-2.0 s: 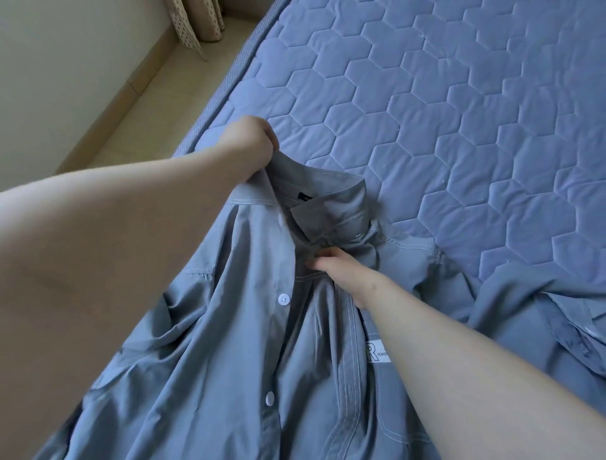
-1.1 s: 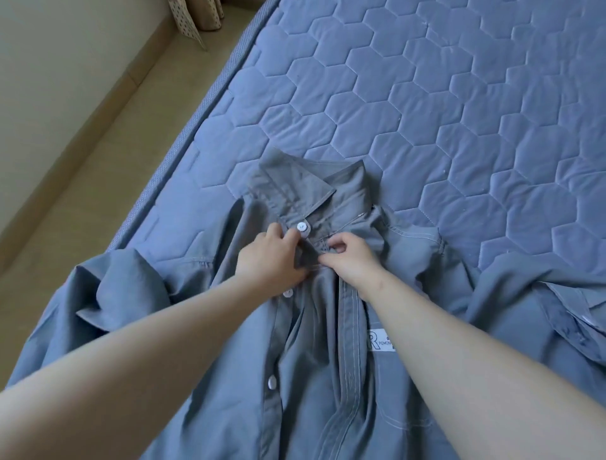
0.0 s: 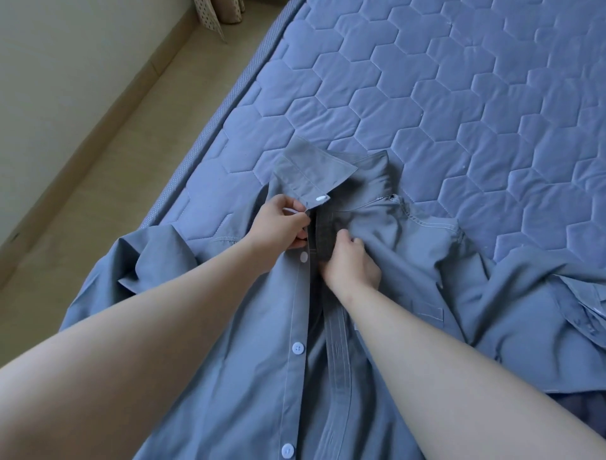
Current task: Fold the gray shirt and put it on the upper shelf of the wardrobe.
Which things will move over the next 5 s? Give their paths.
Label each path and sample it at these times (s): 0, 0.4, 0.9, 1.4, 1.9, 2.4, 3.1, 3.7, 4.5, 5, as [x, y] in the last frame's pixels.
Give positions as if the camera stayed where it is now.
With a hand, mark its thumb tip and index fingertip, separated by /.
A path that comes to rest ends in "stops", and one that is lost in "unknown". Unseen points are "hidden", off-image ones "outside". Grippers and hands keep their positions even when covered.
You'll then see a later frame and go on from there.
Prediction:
gray button-up shirt: [308, 346] [312, 349] [309, 349] [310, 343] [308, 345] [307, 355] [289, 380] [267, 429] [283, 445] [290, 430]
left hand: [304, 217]/[303, 211] [302, 233]/[310, 230] [305, 292]/[292, 274] [329, 264]/[312, 264] [321, 278]/[303, 264] [295, 314]/[285, 293] [258, 378]/[257, 369] outside outside/[273, 453] [268, 448]/[271, 414]
right hand: [327, 252]/[339, 242] [340, 247]/[337, 246] [325, 257]/[328, 250] [326, 214]/[338, 195] [326, 216]/[328, 207] [298, 245]/[305, 243] [272, 346]/[271, 347] outside outside outside

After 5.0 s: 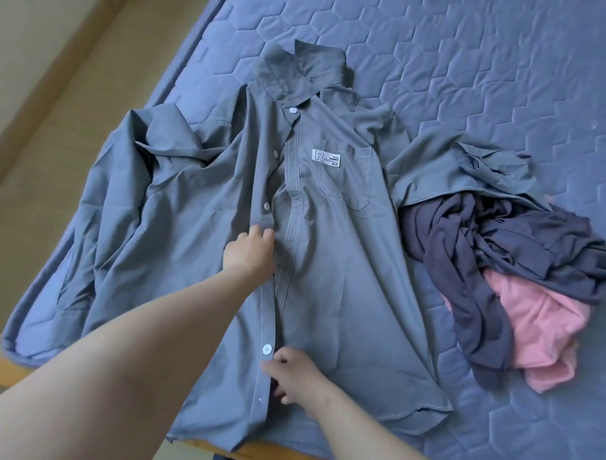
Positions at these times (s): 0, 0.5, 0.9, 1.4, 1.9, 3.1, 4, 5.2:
gray button-up shirt: [279, 232] [281, 224] [279, 212] [294, 218] [303, 218] [436, 200] [242, 201] [135, 140]
left hand: [264, 251]/[264, 236] [275, 210]/[264, 198] [281, 200]/[280, 189] [331, 196]/[332, 176] [383, 210]/[379, 184] outside/[506, 13] [91, 118]/[109, 116] outside
right hand: [262, 365]/[275, 369] [288, 215]/[295, 202] [283, 216]/[287, 211] [422, 181]/[424, 175] [491, 181]/[490, 176] unknown

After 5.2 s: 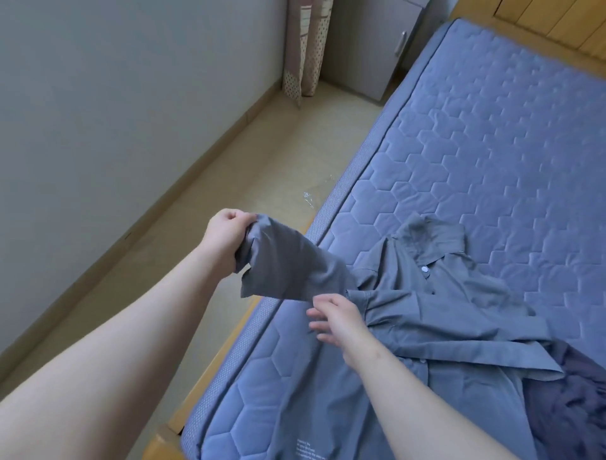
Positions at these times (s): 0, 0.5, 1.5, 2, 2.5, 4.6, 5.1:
gray button-up shirt: [417, 360] [439, 406] [452, 422] [449, 441] [427, 400] [428, 358] [442, 361]
left hand: [254, 218]/[245, 225] [220, 195]/[231, 183] [270, 216]/[298, 185] [342, 209]/[311, 82] [80, 108]/[79, 110] [394, 311]/[383, 319] [406, 327]/[396, 334]
right hand: [315, 301]/[311, 303] [366, 254]/[361, 256] [357, 250]/[293, 291] [342, 88]/[397, 25] [393, 146]/[403, 136] [524, 348]/[530, 356] [538, 348]/[545, 327]

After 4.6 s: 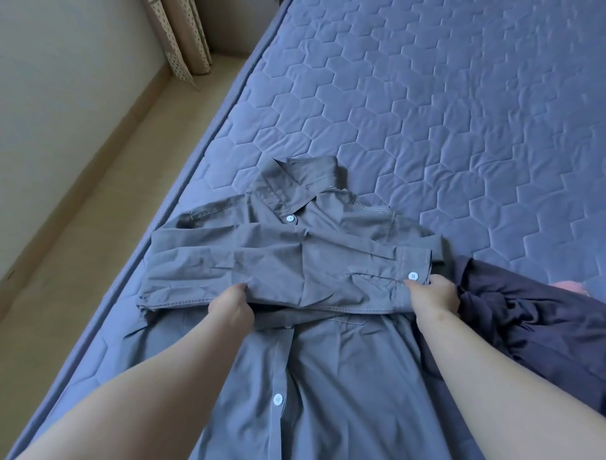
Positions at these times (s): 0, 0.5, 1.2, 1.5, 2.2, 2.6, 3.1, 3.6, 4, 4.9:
gray button-up shirt: [294, 322] [294, 322] [283, 366] [275, 378] [267, 390] [276, 385] [278, 405] [277, 399] [268, 413] [280, 348]
left hand: [247, 278]/[241, 290] [242, 294]/[235, 306] [194, 404]/[191, 356] outside/[117, 445] outside outside outside outside outside [157, 334]/[174, 318]
right hand: [407, 278]/[413, 285] [412, 273]/[421, 245] [337, 428]/[339, 379] outside/[324, 456] outside outside outside outside outside [395, 405]/[390, 393]

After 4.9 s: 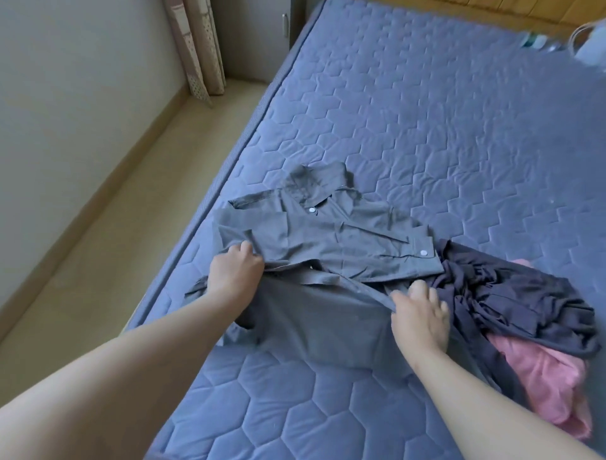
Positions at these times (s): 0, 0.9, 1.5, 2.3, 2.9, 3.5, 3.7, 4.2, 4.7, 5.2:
gray button-up shirt: [322, 280] [324, 229] [316, 234] [300, 323] [304, 330] [291, 327] [294, 327] [295, 328] [297, 321] [308, 332]
left hand: [240, 267]/[247, 261] [285, 202]/[265, 173] [259, 280]/[277, 260] [229, 397]/[251, 374] [213, 304]/[218, 302] [195, 271]/[177, 256] [229, 285]/[227, 254] [276, 244]/[281, 243] [294, 241]/[292, 222] [307, 281]/[299, 262]
right hand: [400, 317]/[396, 311] [360, 209]/[377, 189] [344, 277]/[337, 249] [337, 387]/[322, 377] [392, 296]/[391, 300] [342, 299]/[361, 276] [338, 302]/[354, 282] [336, 253]/[343, 240] [338, 263]/[347, 251] [347, 372]/[337, 395]

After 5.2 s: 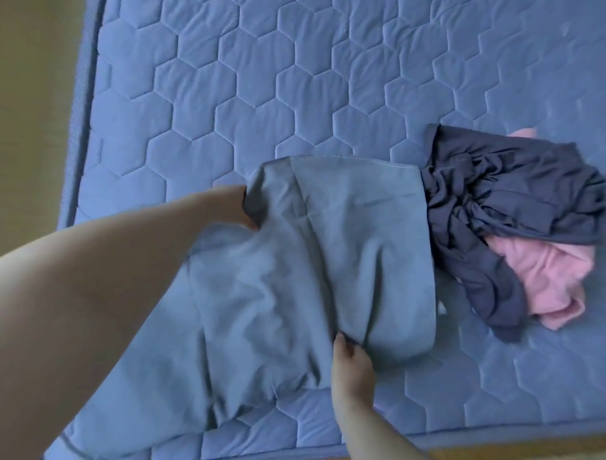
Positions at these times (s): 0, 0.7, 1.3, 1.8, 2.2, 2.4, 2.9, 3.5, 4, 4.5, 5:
gray button-up shirt: [279, 294] [281, 299] [285, 135] [298, 263] [302, 274] [309, 272] [294, 311] [292, 300] [304, 306] [409, 426] outside
left hand: [263, 231]/[247, 203] [246, 244]/[239, 242] outside [221, 347]/[212, 322] [230, 291]/[223, 294] [257, 288]/[241, 271] [237, 316]/[224, 311] [205, 285]/[154, 279] [239, 312]/[236, 309] [338, 372]/[313, 359] outside
right hand: [336, 327]/[328, 351] [297, 320]/[295, 311] [451, 30]/[444, 64] [371, 280]/[374, 279] [374, 251]/[378, 241] [367, 232]/[379, 220] [356, 251]/[361, 243] [350, 246]/[368, 242] [344, 285]/[349, 285] [481, 431]/[481, 432] outside

